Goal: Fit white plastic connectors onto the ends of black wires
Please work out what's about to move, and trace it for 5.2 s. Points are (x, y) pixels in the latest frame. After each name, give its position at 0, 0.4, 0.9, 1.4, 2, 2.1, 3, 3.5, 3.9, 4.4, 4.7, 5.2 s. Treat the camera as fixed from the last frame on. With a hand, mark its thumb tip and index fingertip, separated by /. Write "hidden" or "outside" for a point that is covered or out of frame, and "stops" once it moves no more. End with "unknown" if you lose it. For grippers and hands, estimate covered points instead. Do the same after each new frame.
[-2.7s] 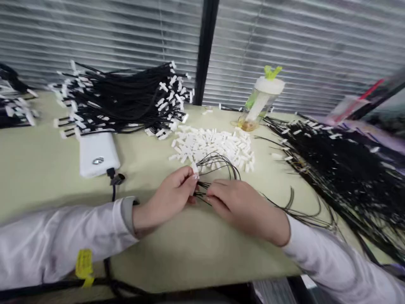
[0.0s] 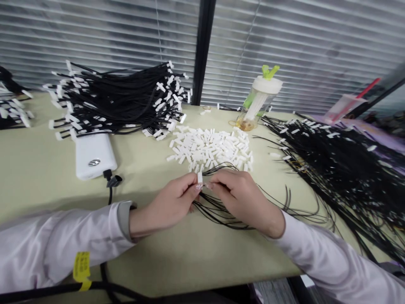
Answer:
black wire bundle with white connectors: (214, 203) (213, 173) (212, 175) (210, 175) (210, 174) (210, 174) (214, 177) (213, 177) (213, 177) (218, 184) (223, 188) (217, 197)
left hand: (203, 186)/(201, 196) (195, 174)/(190, 185) (192, 171)/(188, 181) (190, 171)/(188, 180) (191, 171)/(188, 181) (192, 171)/(188, 182) (196, 177)/(192, 188) (196, 175)/(190, 185) (197, 176)/(191, 186) (195, 174)/(190, 185) (196, 175)/(192, 186) (197, 177)/(195, 189)
right hand: (214, 183)/(211, 189) (213, 194)/(211, 201) (228, 194)/(235, 204) (225, 196)/(226, 197) (213, 195)/(207, 190) (211, 196)/(205, 194) (209, 205)/(212, 214) (212, 200)/(213, 214) (212, 204)/(215, 218) (270, 150)/(264, 143) (267, 148)/(270, 121) (223, 180)/(221, 183)

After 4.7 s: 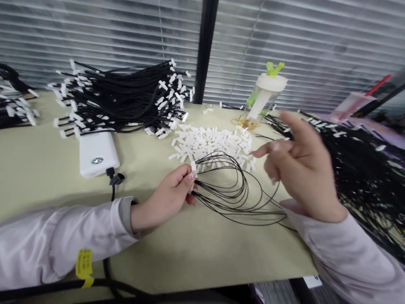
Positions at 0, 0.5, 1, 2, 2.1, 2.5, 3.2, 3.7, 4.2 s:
black wire bundle with white connectors: (225, 187) (219, 197) (217, 196) (217, 180) (214, 176) (212, 169) (223, 182) (222, 190) (219, 193)
left hand: (197, 174)/(194, 185) (199, 176)/(197, 188) (199, 175)/(196, 187) (189, 166)/(187, 177) (189, 167)/(187, 177) (193, 169)/(190, 182) (193, 169)/(191, 181) (196, 173)/(193, 185) (197, 173)/(193, 186)
right hand: (271, 147)/(274, 119) (225, 179)/(223, 182) (223, 186)/(220, 187) (244, 176)/(258, 186) (243, 205)/(258, 214) (206, 193)/(204, 202) (297, 133)/(293, 120) (235, 171)/(232, 172) (226, 182)/(225, 187)

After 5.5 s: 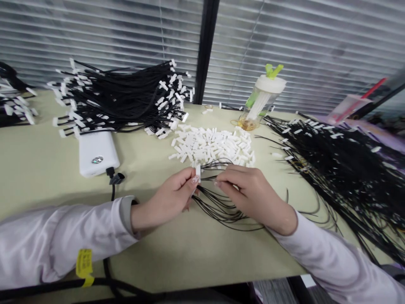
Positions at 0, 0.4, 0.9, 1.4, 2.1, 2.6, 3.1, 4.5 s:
black wire bundle with white connectors: (216, 198) (216, 201) (215, 205) (217, 202) (220, 187) (217, 171) (214, 167) (217, 190)
left hand: (201, 177)/(197, 189) (203, 181)/(200, 192) (203, 181)/(201, 193) (204, 180)/(199, 189) (201, 174)/(196, 184) (193, 167)/(191, 175) (195, 170)/(192, 179) (198, 170)/(196, 184)
right hand: (222, 184)/(217, 188) (218, 183)/(214, 186) (212, 185)/(209, 186) (218, 177)/(212, 179) (226, 171)/(220, 169) (228, 198)/(234, 210) (210, 195)/(207, 204) (222, 178)/(216, 180)

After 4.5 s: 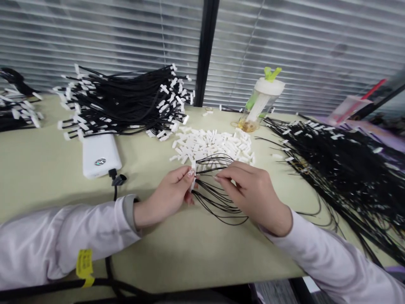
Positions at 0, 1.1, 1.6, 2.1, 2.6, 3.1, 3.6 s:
black wire bundle with white connectors: (216, 191) (215, 196) (213, 204) (208, 171) (207, 165) (215, 174) (215, 194)
left hand: (197, 171)/(196, 184) (199, 174)/(195, 190) (203, 177)/(196, 193) (190, 166)/(187, 180) (188, 165)/(186, 176) (191, 167)/(190, 179) (199, 177)/(196, 189)
right hand: (221, 179)/(216, 181) (222, 186)/(217, 185) (213, 190)/(211, 192) (218, 195)/(225, 201) (233, 177)/(231, 177) (304, 127)/(309, 115) (218, 179)/(218, 186)

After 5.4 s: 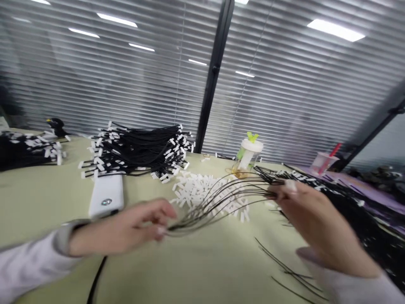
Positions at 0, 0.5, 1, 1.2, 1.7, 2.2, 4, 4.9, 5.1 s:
black wire bundle with white connectors: (218, 203) (152, 230) hidden hidden hidden hidden (325, 256) (237, 271) (242, 275)
right hand: (280, 193)/(272, 194) (269, 215)/(264, 222) unknown

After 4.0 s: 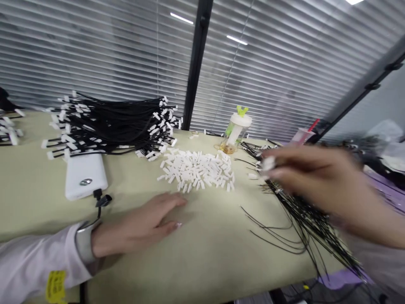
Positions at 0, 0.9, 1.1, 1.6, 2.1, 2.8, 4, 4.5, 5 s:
black wire bundle with white connectors: (301, 211) (223, 231) (228, 233) (221, 241) (231, 237) (218, 233) (218, 217) (213, 231) (209, 234)
left hand: (179, 222)/(189, 205) (180, 211)/(184, 210) (181, 221)/(183, 218) (181, 224)/(183, 222) (191, 220)/(187, 222) (190, 226)/(187, 223) (182, 202)/(179, 205) (190, 221)/(187, 220) (190, 224)/(185, 232)
right hand: (250, 183)/(240, 171) (271, 218)/(261, 205) (279, 218)/(277, 196) (265, 191)/(264, 179) (250, 152)/(244, 146) (181, 189)/(180, 190) unknown

